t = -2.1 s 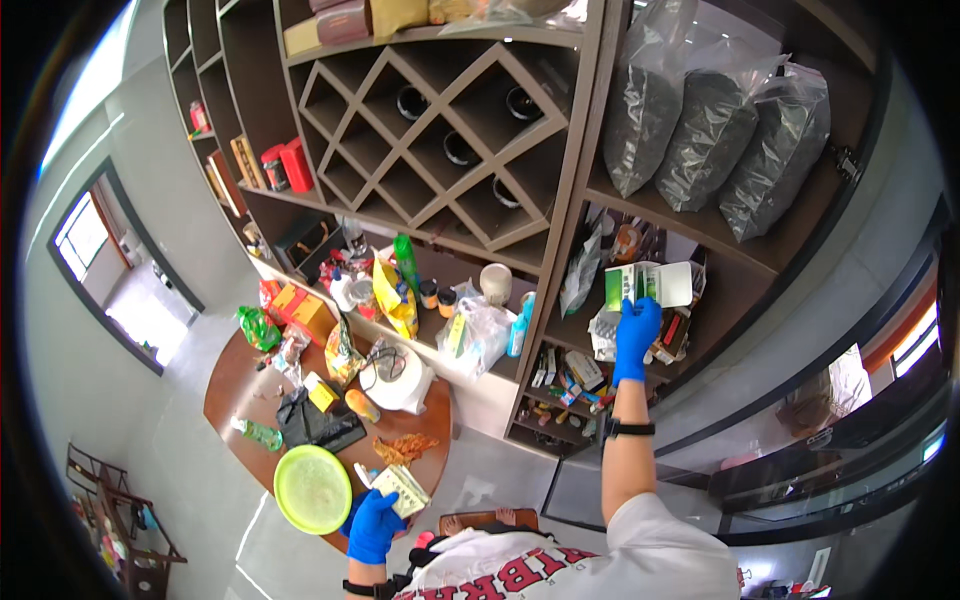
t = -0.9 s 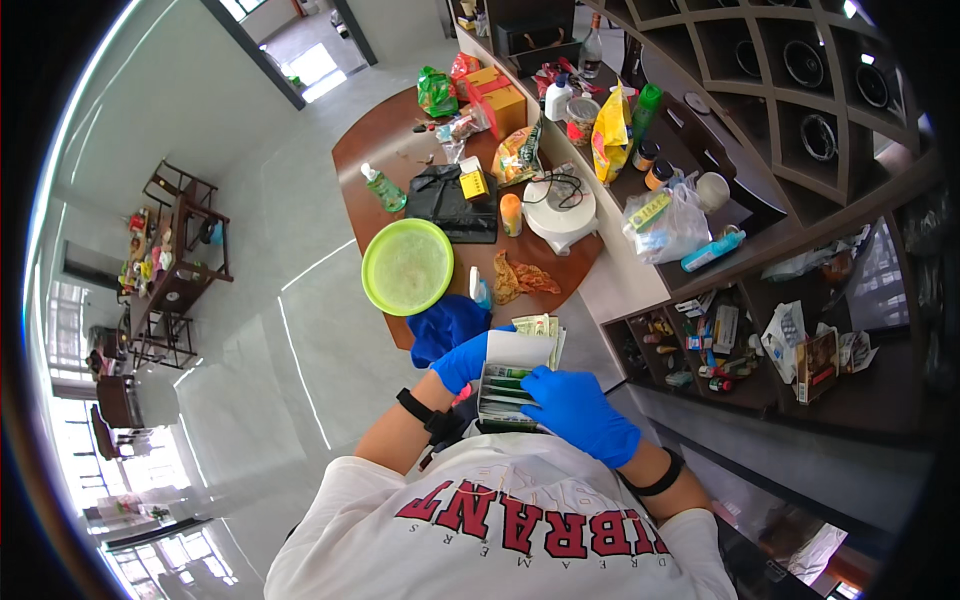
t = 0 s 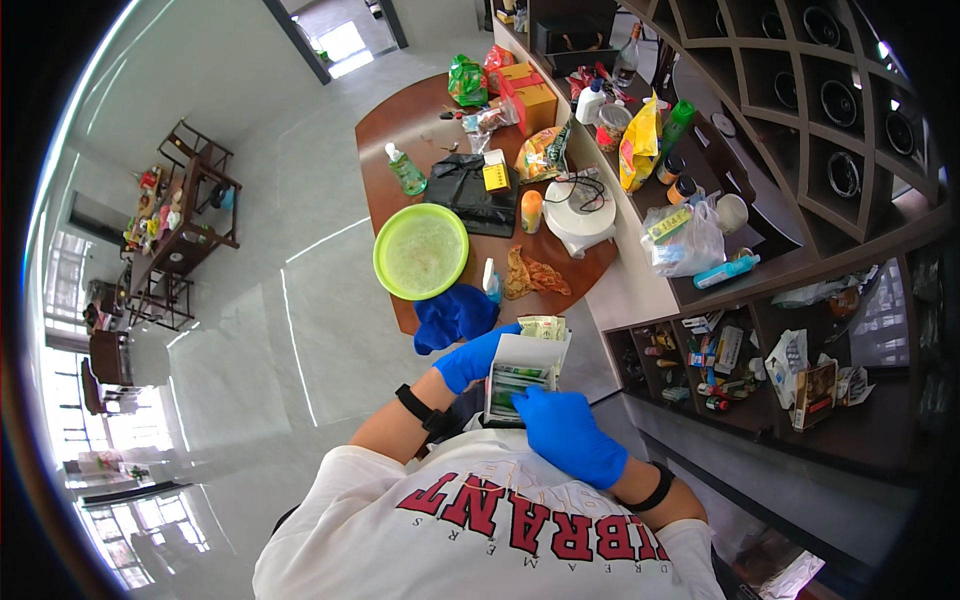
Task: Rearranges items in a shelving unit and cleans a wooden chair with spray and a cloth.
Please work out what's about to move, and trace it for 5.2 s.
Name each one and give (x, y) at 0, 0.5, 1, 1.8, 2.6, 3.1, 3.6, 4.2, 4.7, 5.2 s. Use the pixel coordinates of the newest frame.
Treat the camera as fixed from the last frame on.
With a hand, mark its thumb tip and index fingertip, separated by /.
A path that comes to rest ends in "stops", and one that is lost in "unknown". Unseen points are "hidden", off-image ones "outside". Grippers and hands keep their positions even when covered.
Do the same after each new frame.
bunch of pale yellow-green sachets: (543, 328) (543, 334) (558, 337) (527, 390) (511, 412) (524, 400) (517, 402) (517, 406) (513, 409) (513, 426)
left hand: (535, 343)/(550, 332) (535, 352)/(550, 329) (535, 351)/(544, 319) (534, 357)/(559, 350) (536, 354)/(559, 356) (533, 365)/(556, 353) (534, 359)/(556, 354) (534, 357)/(558, 354) (532, 356)/(556, 357) (541, 367)/(560, 363)
right hand: (530, 414)/(526, 409) (571, 345)/(572, 345) (558, 353)/(558, 345) (535, 404)/(531, 381) (520, 422)/(516, 402) (535, 411)/(533, 383) (522, 414)/(519, 389) (533, 419)/(531, 398) (524, 416)/(518, 397) (521, 414)/(515, 399)

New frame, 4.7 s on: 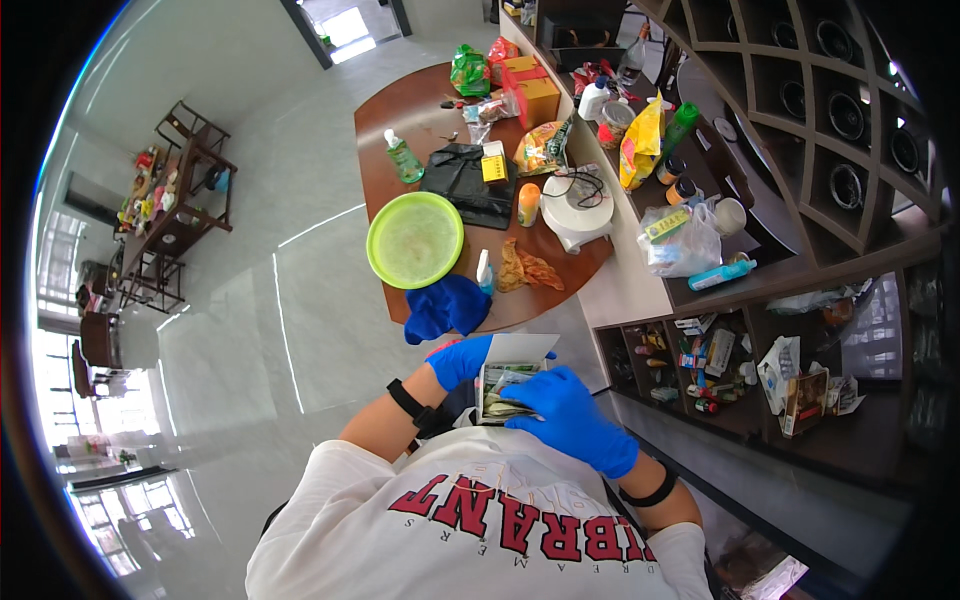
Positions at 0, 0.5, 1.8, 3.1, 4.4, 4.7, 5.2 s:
green and white medicine box: (507, 384) (506, 396) (515, 361) (570, 309) (552, 315) (544, 317) (543, 317)
bunch of pale yellow-green sachets: (506, 403) (504, 420) (508, 376) (568, 331) (572, 328) (564, 335) (559, 344)
left hand: (525, 350)/(550, 352) (534, 361)/(553, 357) (527, 316)/(544, 320) (558, 348)/(541, 277) (542, 357)/(539, 282) (538, 359)/(531, 285) (544, 354)/(536, 287)
right hand: (516, 411)/(511, 391) (513, 408)/(507, 393) (543, 349)/(527, 345) (591, 344)/(601, 340) (588, 338)/(582, 319) (575, 344)/(569, 316) (560, 349)/(554, 334)

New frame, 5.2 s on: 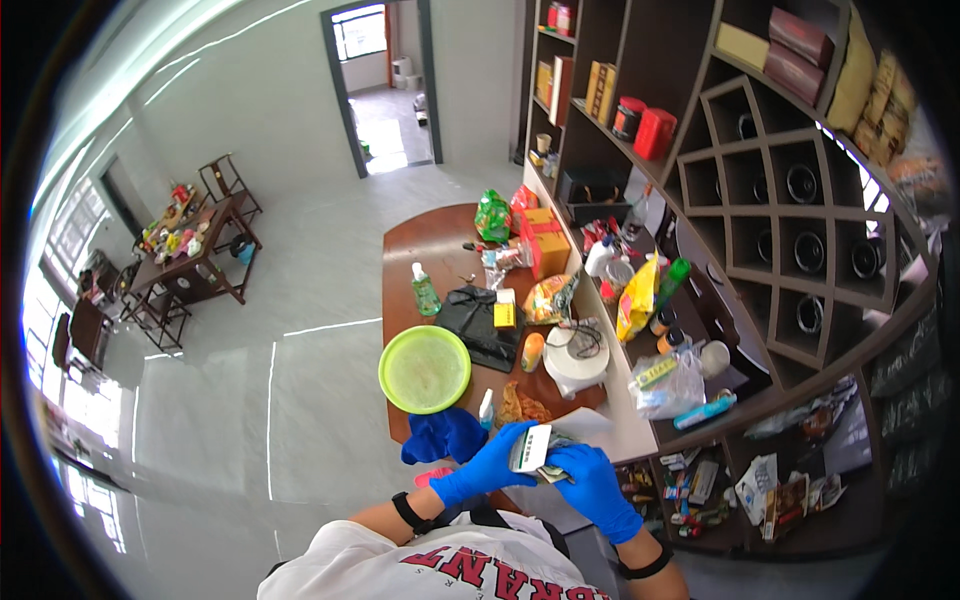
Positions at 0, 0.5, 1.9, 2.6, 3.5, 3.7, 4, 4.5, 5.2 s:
green and white medicine box: (540, 449) (530, 449) (516, 448) (527, 442) (523, 451) (523, 455) (524, 450) (539, 454) (547, 436)
bunch of pale yellow-green sachets: (552, 469) hidden (531, 465) (533, 460) (539, 469) (532, 469) (520, 470) (533, 476) (537, 454)
left hand: (537, 479)/(536, 424) (529, 479)/(529, 422) (518, 484)/(507, 422) (516, 481)/(509, 413) (514, 485)/(511, 422) (512, 487)/(512, 426) (504, 486)/(509, 420) (515, 484)/(528, 422) (521, 469)/(524, 416)
right hand: (553, 474)/(549, 461) (538, 468)/(540, 455) (552, 478)/(548, 459) (558, 467)/(554, 456) (565, 459)/(556, 448) (542, 471)/(535, 462) (541, 461)/(537, 449) (549, 460)/(548, 455) (549, 473)/(598, 416)

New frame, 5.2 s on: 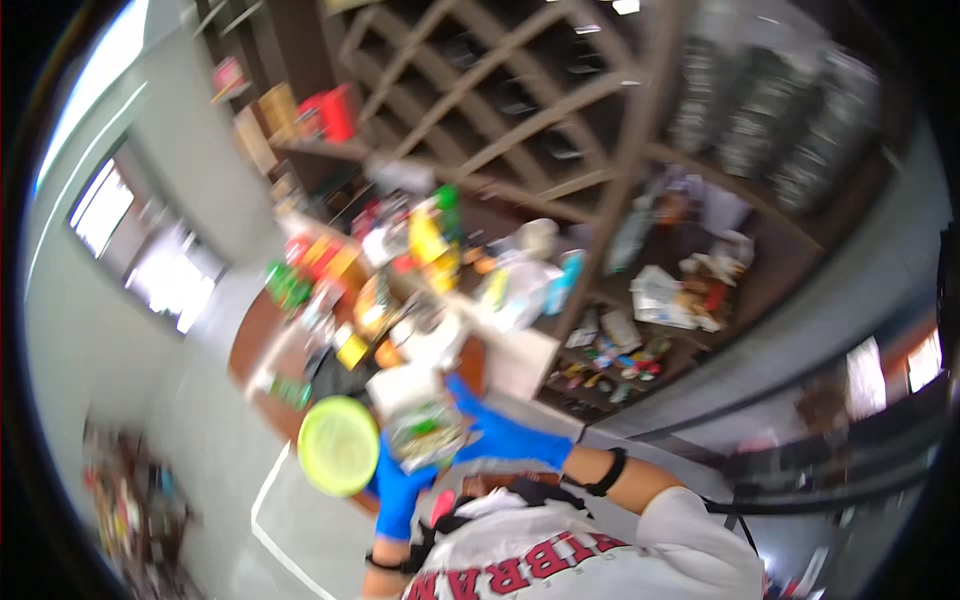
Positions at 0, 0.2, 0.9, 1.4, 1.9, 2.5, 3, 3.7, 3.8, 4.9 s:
green and white medicine box: (425, 429) (439, 415) (415, 430) (411, 422) (406, 430) (430, 419) (428, 438) (425, 433) (426, 433) (432, 440)
bunch of pale yellow-green sachets: (432, 449) (444, 426) (420, 446) (416, 441) hidden hidden (436, 452) (437, 444) (437, 444) hidden
left hand: (436, 469)/(401, 428) (445, 460)/(400, 413) (406, 446)/(412, 429) (394, 438)/(413, 418) (397, 436)/(407, 423) (406, 439)/(423, 427) (402, 440)/(417, 428) (436, 456)/(413, 428) (436, 455)/(413, 429) (419, 445)/(425, 434)
right hand: (448, 457)/(444, 381) (447, 442)/(447, 384) (425, 457)/(426, 396) (425, 421)/(430, 388) (420, 428)/(423, 401) (434, 419)/(440, 398) (439, 442)/(438, 400) (446, 443)/(436, 403) (446, 443)/(437, 403) (443, 426)/(439, 406)

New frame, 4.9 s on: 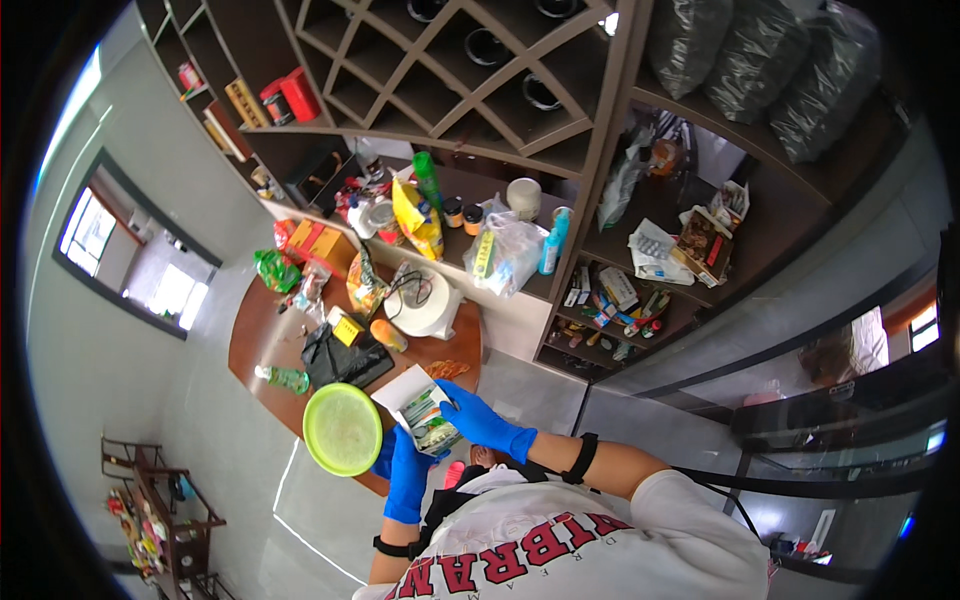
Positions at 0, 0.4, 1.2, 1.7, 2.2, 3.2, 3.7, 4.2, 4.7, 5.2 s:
green and white medicine box: (427, 418) (427, 407) (406, 445) (378, 482) (381, 509) (370, 509) (384, 467) (411, 440) (420, 411) (426, 426)
left hand: (414, 425)/(421, 413) (433, 447)/(399, 408) (422, 454)/(410, 436) (406, 472)/(363, 443) (383, 480)/(363, 463) (366, 488)/(361, 471) (362, 467)/(366, 447) (375, 426)/(402, 412) (403, 396)/(401, 366) (417, 414)/(422, 390)
right hand: (438, 404)/(433, 382) (440, 392)/(431, 382) (431, 409)/(416, 373) (416, 452)/(393, 435) (394, 463)/(377, 454) (389, 465)/(364, 438) (397, 452)/(378, 442) (402, 408)/(393, 386) (442, 397)/(434, 346) (443, 408)/(436, 356)

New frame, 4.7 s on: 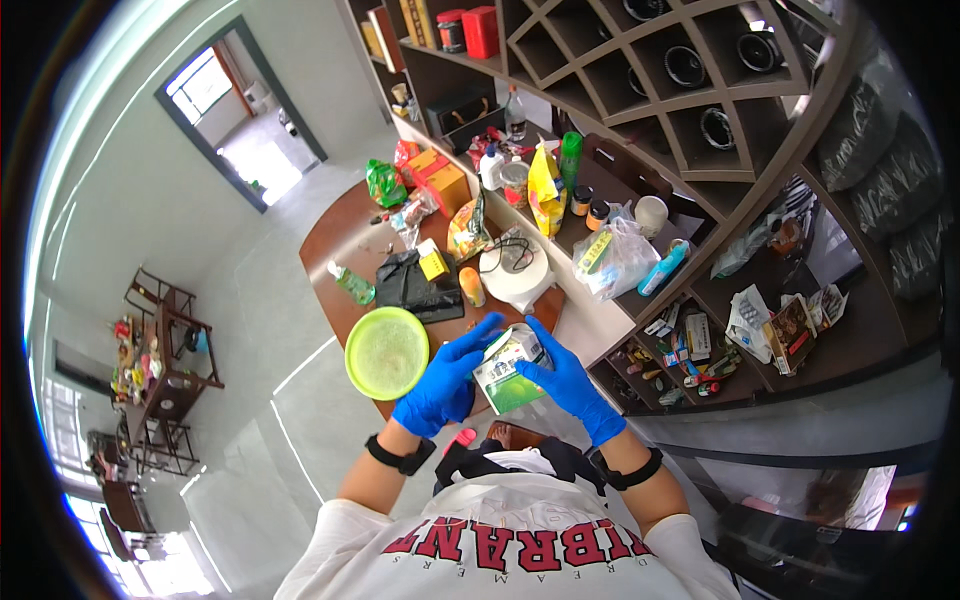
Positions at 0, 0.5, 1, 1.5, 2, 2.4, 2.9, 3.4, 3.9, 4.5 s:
green and white medicine box: (510, 372) (511, 388) (507, 383) (517, 405) (525, 355) (496, 318) stops
brown box with red label: (790, 331) (790, 331) (790, 331) (790, 331) (790, 331) (790, 331) (790, 331) (790, 331) (789, 328) (610, 336)
left hand: (484, 352)/(493, 323) (488, 374)/(502, 354) (472, 379)/(480, 346) (495, 429)/(506, 382) (522, 374)/(519, 336) (493, 332)/(492, 306) (487, 336)/(486, 304) (512, 401)/(514, 382) (523, 379)/(526, 362) (578, 350)/(582, 338)
right hand: (518, 368)/(530, 319) (514, 379)/(527, 328) (499, 381)/(507, 331) (521, 428)/(524, 369) (566, 407)/(585, 390) (560, 470)/(568, 464) (604, 434)/(613, 428) (785, 371)/(768, 367) (778, 367)/(768, 365) (651, 366)/(650, 360)

